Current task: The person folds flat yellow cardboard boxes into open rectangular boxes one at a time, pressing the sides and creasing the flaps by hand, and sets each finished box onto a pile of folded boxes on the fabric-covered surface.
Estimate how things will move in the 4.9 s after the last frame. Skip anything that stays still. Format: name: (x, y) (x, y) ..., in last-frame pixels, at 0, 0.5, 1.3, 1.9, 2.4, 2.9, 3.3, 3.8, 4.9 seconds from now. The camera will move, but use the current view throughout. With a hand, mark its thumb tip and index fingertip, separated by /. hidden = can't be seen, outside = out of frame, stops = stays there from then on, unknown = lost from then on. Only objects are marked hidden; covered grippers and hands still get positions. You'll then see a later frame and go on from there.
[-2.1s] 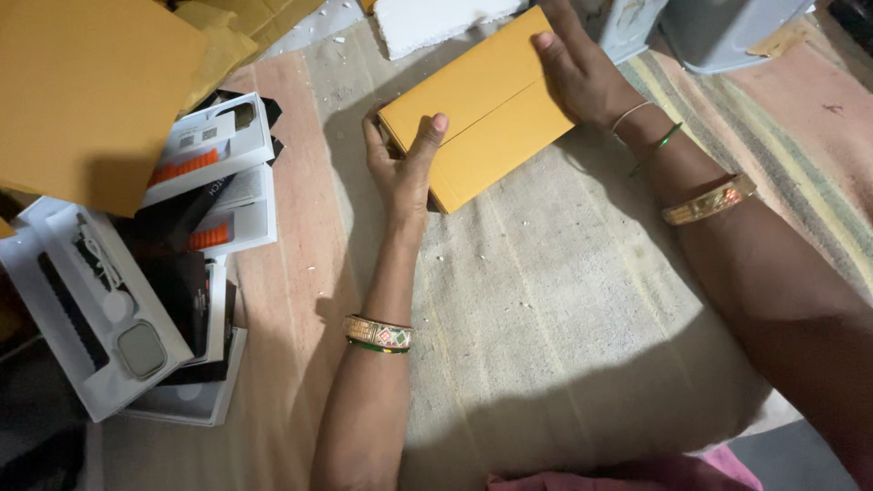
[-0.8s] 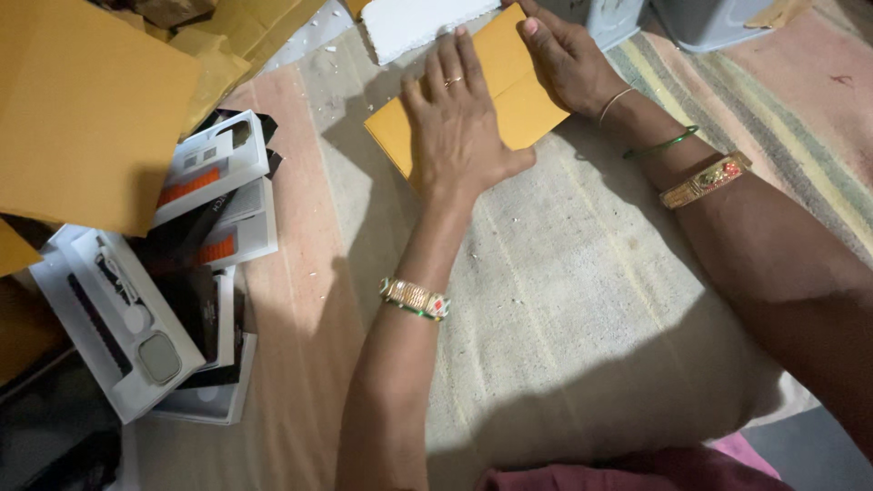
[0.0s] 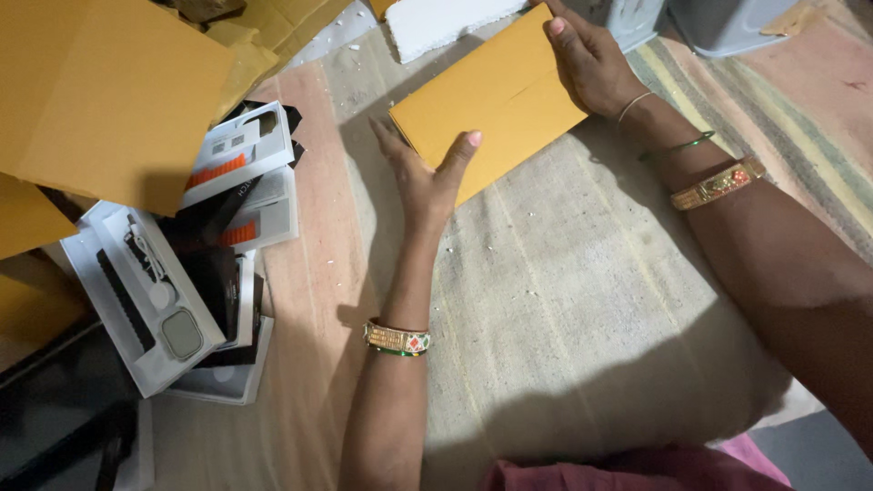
yellow cardboard box: (488, 104) (490, 106) (496, 101) (494, 103) (551, 100) (539, 117) (526, 110) (503, 133) (516, 116)
left hand: (480, 133)/(371, 116) (450, 132)/(423, 115) (484, 154)/(432, 115) (481, 154)/(430, 119) (502, 159)/(465, 114) (515, 190)/(504, 133) (570, 195)/(507, 102) (606, 130)/(536, 25) (469, 151)/(425, 120)
right hand: (555, 27)/(532, 1) (570, 24)/(553, 50) outside/(557, 27) (590, 16)/(556, 48) (605, 5)/(562, 41) (589, 33)/(578, 43) (569, 40)/(560, 52) (558, 50)/(542, 60) (574, 31)/(559, 41)

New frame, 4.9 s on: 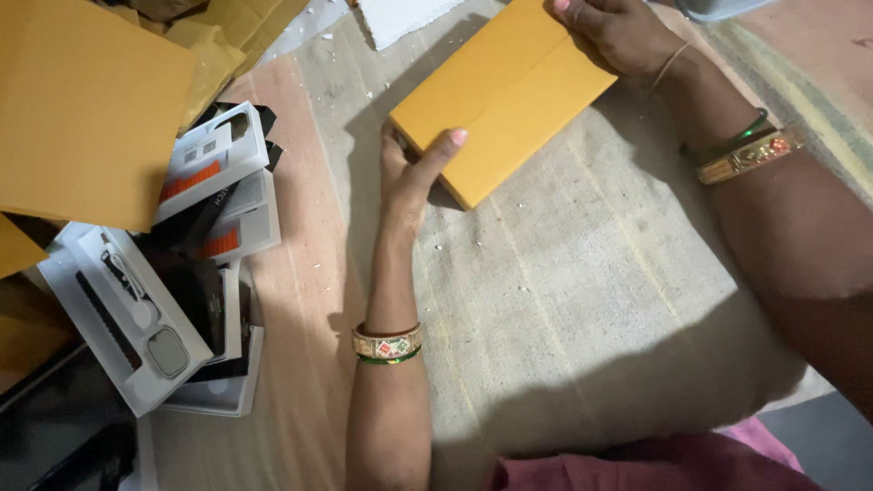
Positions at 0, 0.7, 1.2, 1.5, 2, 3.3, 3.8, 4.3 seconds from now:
yellow cardboard box: (502, 98) (509, 100) (511, 100) (512, 96) (508, 101) (490, 79) (490, 78) (480, 90)
left hand: (453, 139)/(407, 109) (454, 137)/(425, 113) (456, 129)/(428, 114) (454, 126)/(427, 115) (451, 130)/(428, 112) (495, 143)/(420, 73) (492, 140)/(433, 91) (487, 141)/(431, 97)
right hand: (557, 2)/(543, 13) (460, 141)/(424, 95) (521, 65)/(499, 31) (547, 26)/(551, 24) (460, 136)/(433, 90) (468, 103)/(446, 69) unknown

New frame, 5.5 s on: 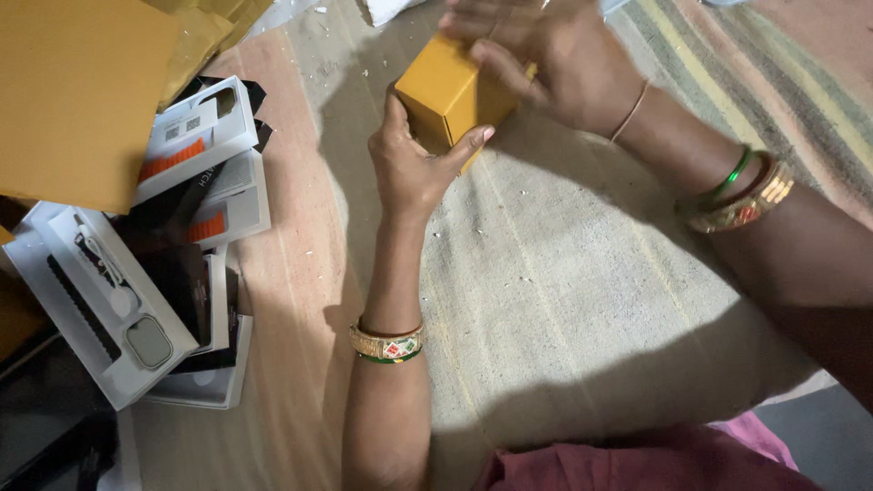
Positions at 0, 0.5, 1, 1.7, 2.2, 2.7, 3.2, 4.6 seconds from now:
yellow cardboard box: (480, 71) (484, 68) (511, 70) (495, 83) stops
left hand: (485, 128)/(432, 84) (487, 128)/(432, 80) (459, 131)/(456, 77) (431, 128)/(442, 97) (435, 128)/(439, 97) (432, 135)/(442, 95) (433, 130)/(440, 93) (436, 123)/(444, 93)
right hand: (493, 58)/(473, 32) (499, 39)/(481, 18) unknown

